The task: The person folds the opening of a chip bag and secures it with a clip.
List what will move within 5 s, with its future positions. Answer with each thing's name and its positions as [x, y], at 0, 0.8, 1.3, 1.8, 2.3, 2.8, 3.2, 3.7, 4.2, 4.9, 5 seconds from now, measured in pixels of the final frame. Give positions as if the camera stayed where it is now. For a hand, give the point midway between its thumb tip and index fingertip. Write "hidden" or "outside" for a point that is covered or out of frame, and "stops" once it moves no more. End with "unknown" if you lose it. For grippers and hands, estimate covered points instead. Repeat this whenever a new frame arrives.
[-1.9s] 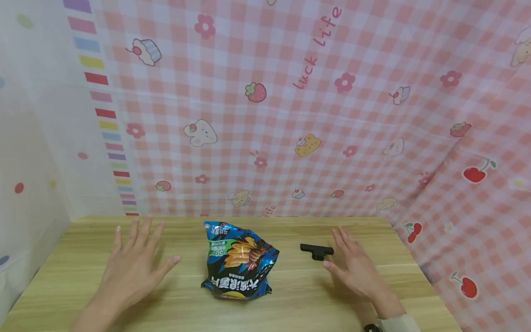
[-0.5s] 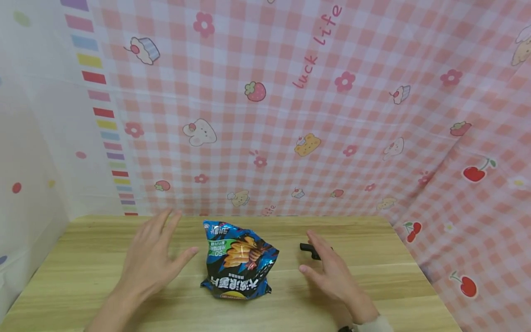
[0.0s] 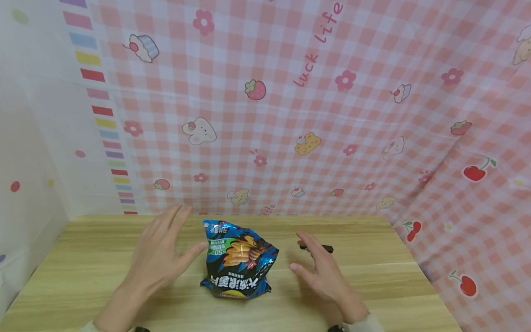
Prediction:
left hand: [201, 222] [219, 220] [232, 223] [246, 228] [250, 230] [248, 230] [246, 230] [241, 232] [242, 233] [248, 230] [248, 230]
right hand: [290, 243] [277, 245] [270, 247] [266, 248] [267, 248] [269, 250] [270, 252] [272, 252] [271, 250] [268, 252] [267, 253]

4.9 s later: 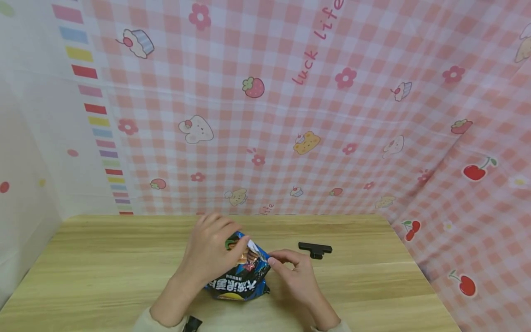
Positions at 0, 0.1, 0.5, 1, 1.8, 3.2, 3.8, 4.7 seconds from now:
right hand: [266, 253] [265, 253] [264, 255] [265, 256] [269, 256] [302, 245] [305, 245] [309, 240]

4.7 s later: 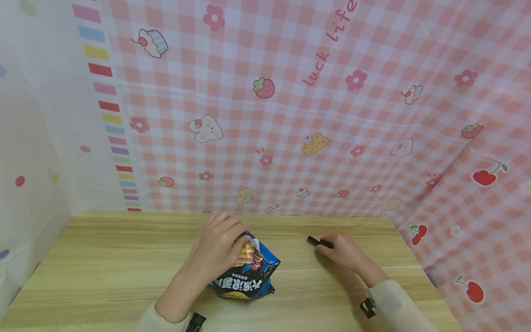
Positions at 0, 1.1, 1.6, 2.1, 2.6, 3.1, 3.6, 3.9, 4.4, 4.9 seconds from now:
black bag clip: [321, 244] [322, 238] [316, 238] [308, 241] [299, 247] [287, 249] [280, 253] [277, 252] [272, 250] [267, 247]
right hand: [315, 241] [317, 235] [315, 235] [308, 238] [300, 240] [288, 244] [282, 246] [279, 245] [274, 245] [270, 242]

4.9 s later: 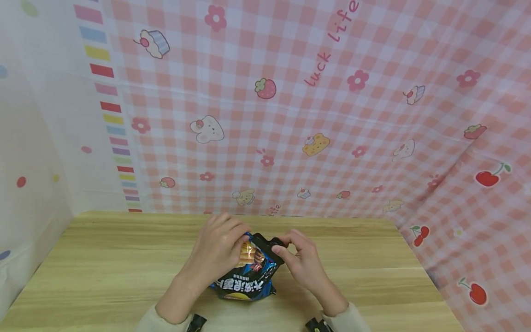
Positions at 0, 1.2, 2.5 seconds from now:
left hand: [250, 231] [247, 229] [245, 216]
right hand: [271, 243] [267, 239] [279, 228]

